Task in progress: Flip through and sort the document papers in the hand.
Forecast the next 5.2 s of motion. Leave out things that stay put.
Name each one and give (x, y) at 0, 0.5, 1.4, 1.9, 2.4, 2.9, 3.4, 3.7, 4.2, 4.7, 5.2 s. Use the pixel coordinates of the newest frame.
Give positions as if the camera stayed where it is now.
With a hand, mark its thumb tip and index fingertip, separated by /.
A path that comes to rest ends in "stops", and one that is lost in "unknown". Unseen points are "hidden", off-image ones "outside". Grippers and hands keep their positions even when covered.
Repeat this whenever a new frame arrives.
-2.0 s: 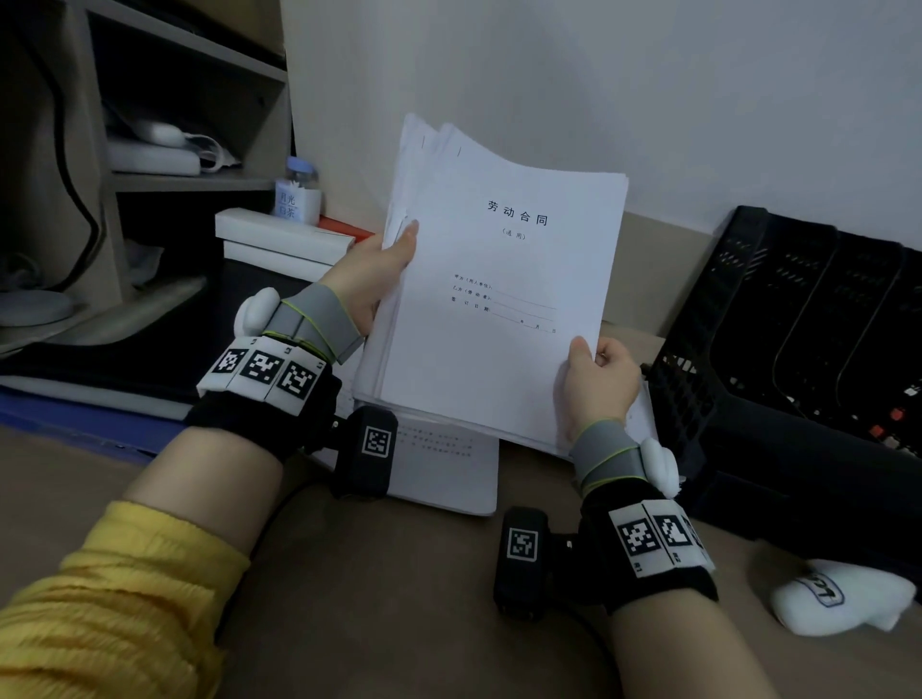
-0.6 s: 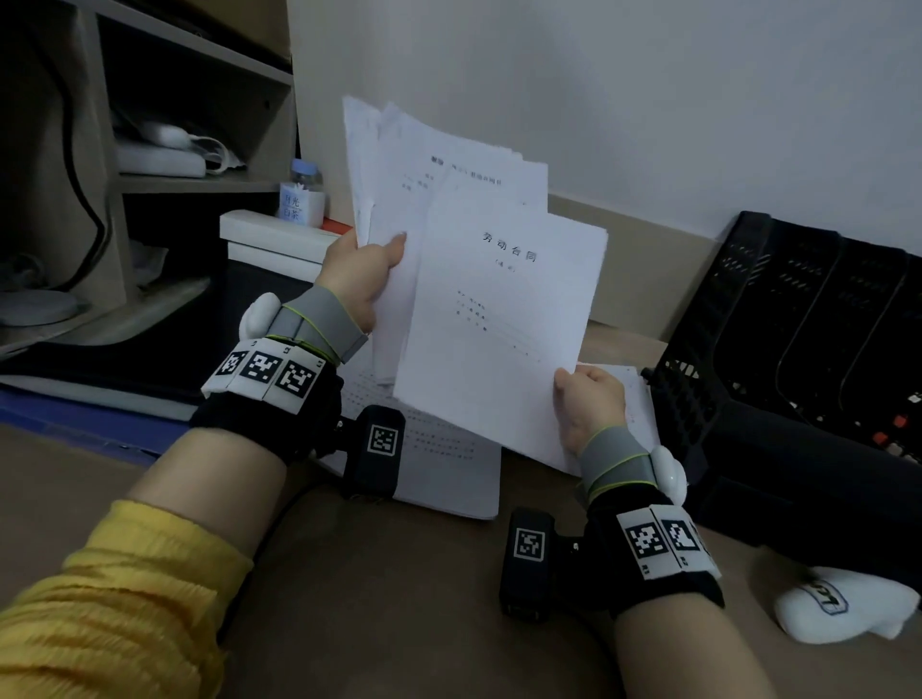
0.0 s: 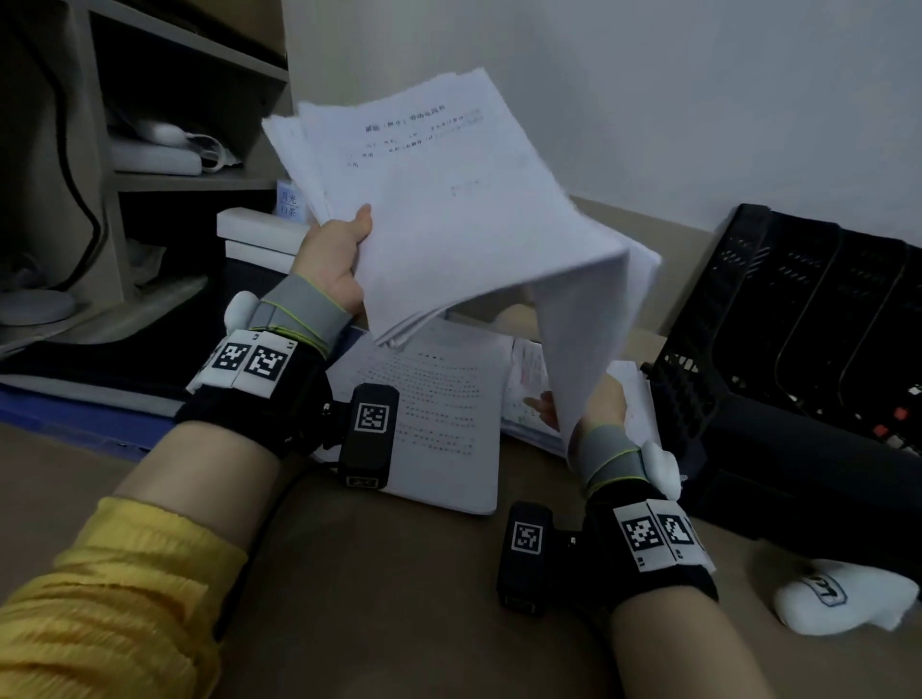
labor contract booklet: (591, 324) (448, 394) (432, 418) (439, 454) stops
contract termination letter papers: (439, 202) (456, 204) (469, 228) (448, 271) (462, 282) (464, 283) (484, 275) (494, 284) (488, 303) (481, 304) (596, 325)
instruction papers with bold heading: hidden hidden hidden hidden hidden hidden hidden (396, 190) (404, 205) (404, 199) (430, 224)
left hand: (372, 211)/(377, 214) (385, 206)/(378, 206) (397, 219)/(382, 222) (397, 239)/(387, 231) (413, 249)/(407, 242) (416, 250)/(409, 240) (404, 216)/(411, 237) (381, 214)/(395, 243) (380, 219)/(392, 238) (385, 220)/(398, 240) (346, 205)/(377, 221)
right hand: (576, 385)/(563, 384) (524, 393)/(515, 393) (492, 395)/(497, 418) (579, 349)/(560, 342) (536, 354)/(519, 325) (544, 349)/(536, 311) (560, 337)/(559, 347) (571, 343)/(571, 353) (552, 355)/(555, 361) (544, 344)/(541, 346) (578, 386)/(564, 380)

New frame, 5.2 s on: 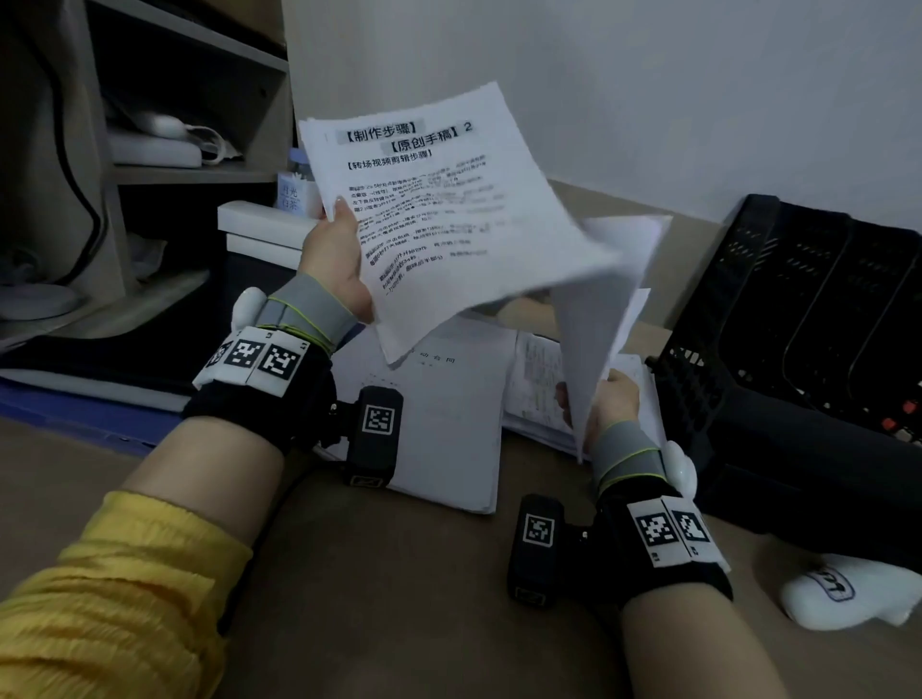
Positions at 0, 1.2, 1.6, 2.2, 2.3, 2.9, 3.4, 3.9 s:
contract termination letter papers: (602, 317) (447, 403) (439, 412) (443, 454) stops
instruction papers with bold heading: (432, 216) (462, 236) (464, 237) (463, 263) (459, 276) (468, 297) (490, 313) (514, 333)
left hand: (347, 197)/(379, 213) (370, 196)/(398, 211) (373, 198)/(401, 209) (376, 208)/(396, 226) (378, 213)/(391, 238) (404, 226)/(414, 247) (418, 228)/(433, 261) (441, 241)/(445, 268)
right hand: (583, 379)/(569, 374) (492, 408)/(496, 406) (489, 416)/(498, 418) (556, 361)/(540, 374) (582, 352)/(559, 353) (550, 349)/(549, 330) (562, 347)/(587, 358) (585, 373)/(603, 377)

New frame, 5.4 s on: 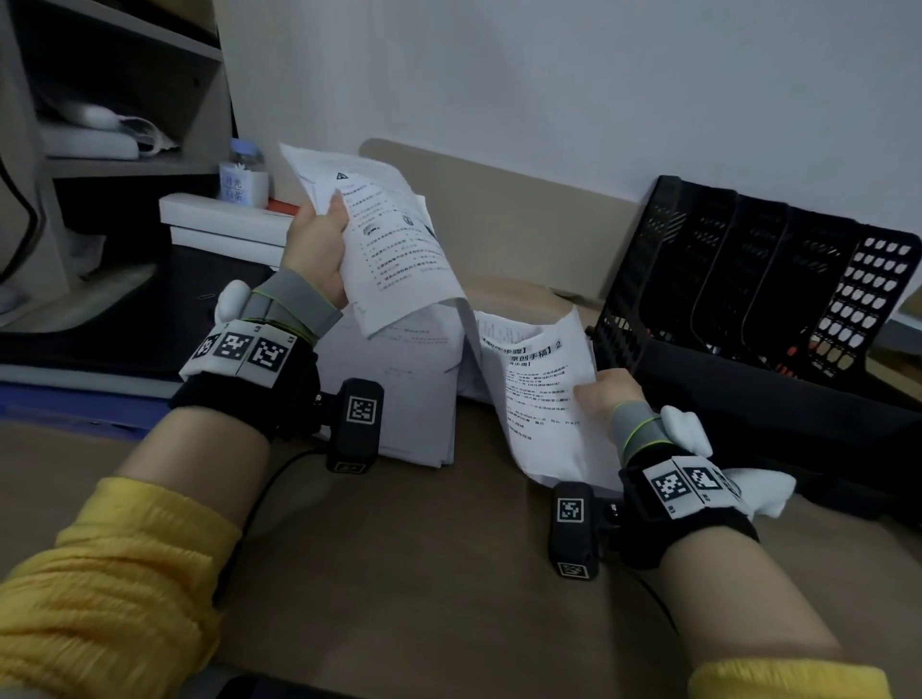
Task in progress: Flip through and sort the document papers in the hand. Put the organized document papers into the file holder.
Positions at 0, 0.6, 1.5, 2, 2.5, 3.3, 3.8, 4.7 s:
instruction papers with bold heading: (547, 396) (525, 384) (500, 429) hidden hidden hidden hidden hidden
exam paper with pictures: (382, 238) (397, 235) (472, 321) (509, 402) (502, 397) (501, 409) stops
left hand: (341, 200)/(341, 188) (349, 193)/(354, 184) (442, 253)/(452, 255) (468, 313)/(470, 310) (470, 325)/(467, 332) (478, 339)/(471, 338) (469, 271)/(472, 278) (374, 276)/(363, 280)
right hand: (583, 392)/(579, 396) (586, 382)/(580, 387) (545, 360)/(540, 380) (579, 419)/(586, 411) (548, 403)/(561, 399) (556, 413)/(556, 415) (539, 290)/(533, 299) (445, 298)/(448, 305)

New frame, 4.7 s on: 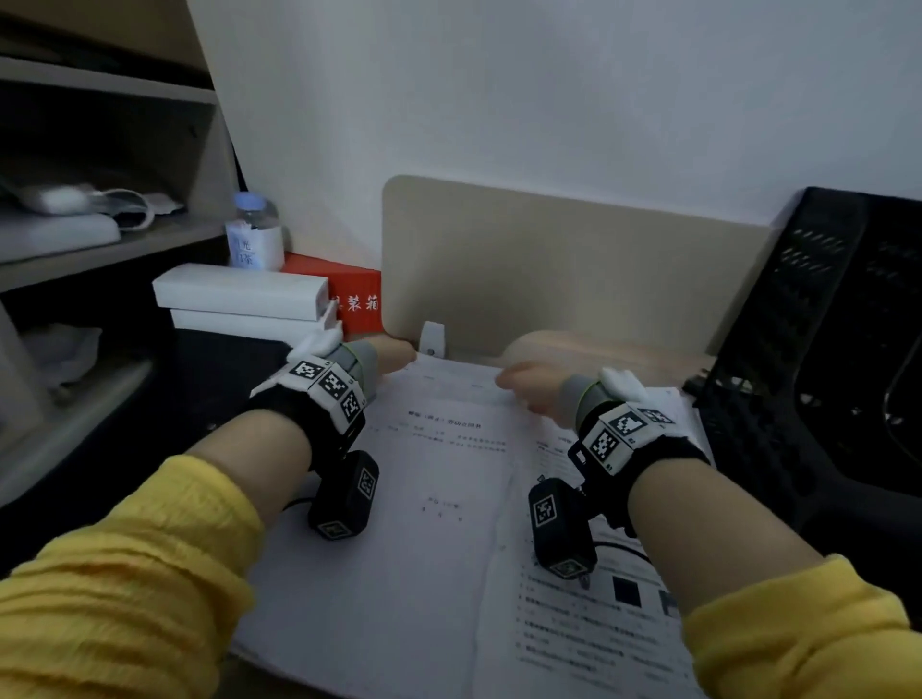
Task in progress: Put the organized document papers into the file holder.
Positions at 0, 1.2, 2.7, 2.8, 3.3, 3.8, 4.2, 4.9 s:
stack of printed table forms: (449, 378) (444, 379) (444, 342) (437, 328) (483, 240) (466, 308) (599, 250) outside
left hand: (407, 355)/(395, 355) (408, 371)/(387, 364) (413, 334)/(383, 336) (409, 315)/(386, 322) (430, 191)/(426, 195) (448, 315)/(424, 300) (573, 230)/(519, 207) outside
right hand: (498, 376)/(502, 378) (480, 407)/(467, 410) (486, 412)/(477, 414) (487, 410)/(479, 415) (526, 284)/(531, 279) (508, 358)/(510, 349) (650, 336)/(638, 341) outside

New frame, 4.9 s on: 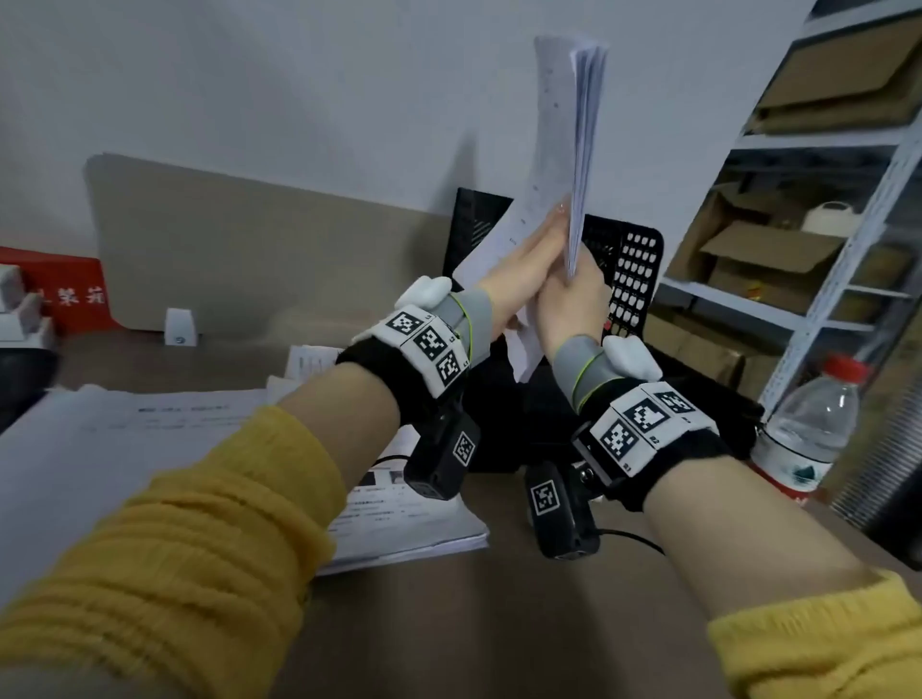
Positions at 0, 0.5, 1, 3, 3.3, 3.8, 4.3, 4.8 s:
stack of printed table forms: (555, 187) (560, 190) (535, 179) (471, 282) stops
stack of highlighted notes: (314, 360) (314, 360) (314, 360) (348, 352) (350, 348) (350, 323) (331, 240) (292, 190)
left hand: (576, 200)/(584, 216) (576, 214)/(587, 235) (548, 211)/(550, 208) (333, 368)/(301, 377) (333, 365)/(310, 373) (319, 331)/(318, 335) (278, 211)/(282, 220) (213, 106)/(191, 149)
right hand: (553, 254)/(546, 236) (563, 265)/(555, 244) (542, 264)/(533, 240) (350, 390)/(352, 393) (350, 389)/(349, 391) (352, 384)/(350, 381) (354, 355)/(369, 362) (359, 256)/(404, 248)

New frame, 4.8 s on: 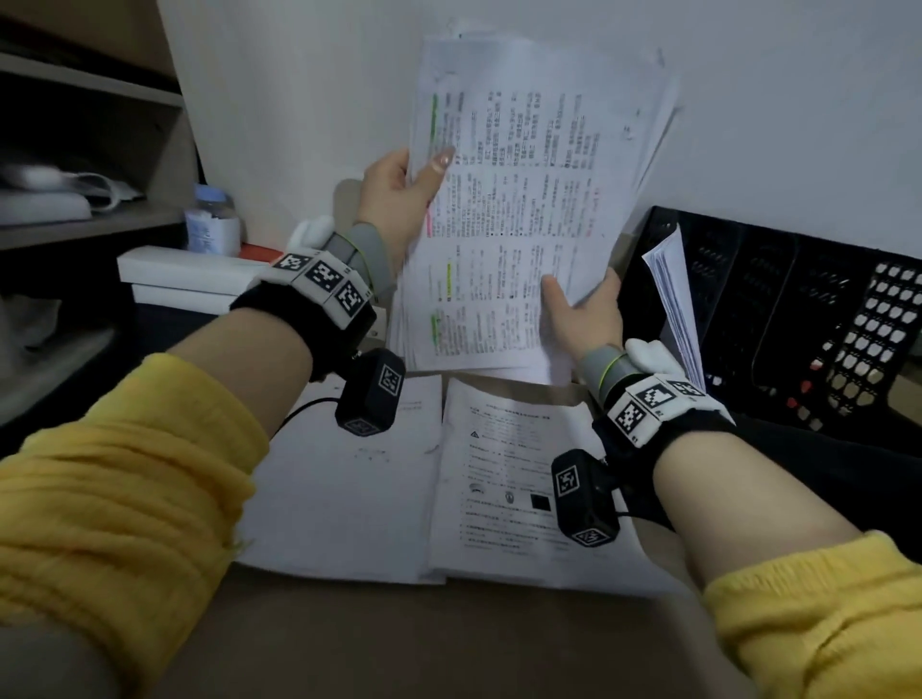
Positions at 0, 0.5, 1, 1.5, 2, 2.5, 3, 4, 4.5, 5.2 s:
stack of highlighted notes: (519, 216) (511, 325) (522, 326) (565, 244) outside outside (821, 207) (730, 333) (730, 333) hidden
left hand: (457, 140)/(429, 178) (470, 247)/(458, 240) (509, 281)/(495, 278) (510, 228)/(501, 248) (883, 138)/(766, 106) outside (874, 197)/(839, 234) (513, 299)/(510, 309) unknown
right hand: (550, 276)/(593, 269) (558, 321)/(566, 312) (566, 317)/(556, 308) (586, 316)/(585, 299) (882, 254)/(849, 262) outside (824, 295)/(817, 298) (528, 314)/(511, 306) (418, 407)/(425, 405) (414, 397)/(431, 398)

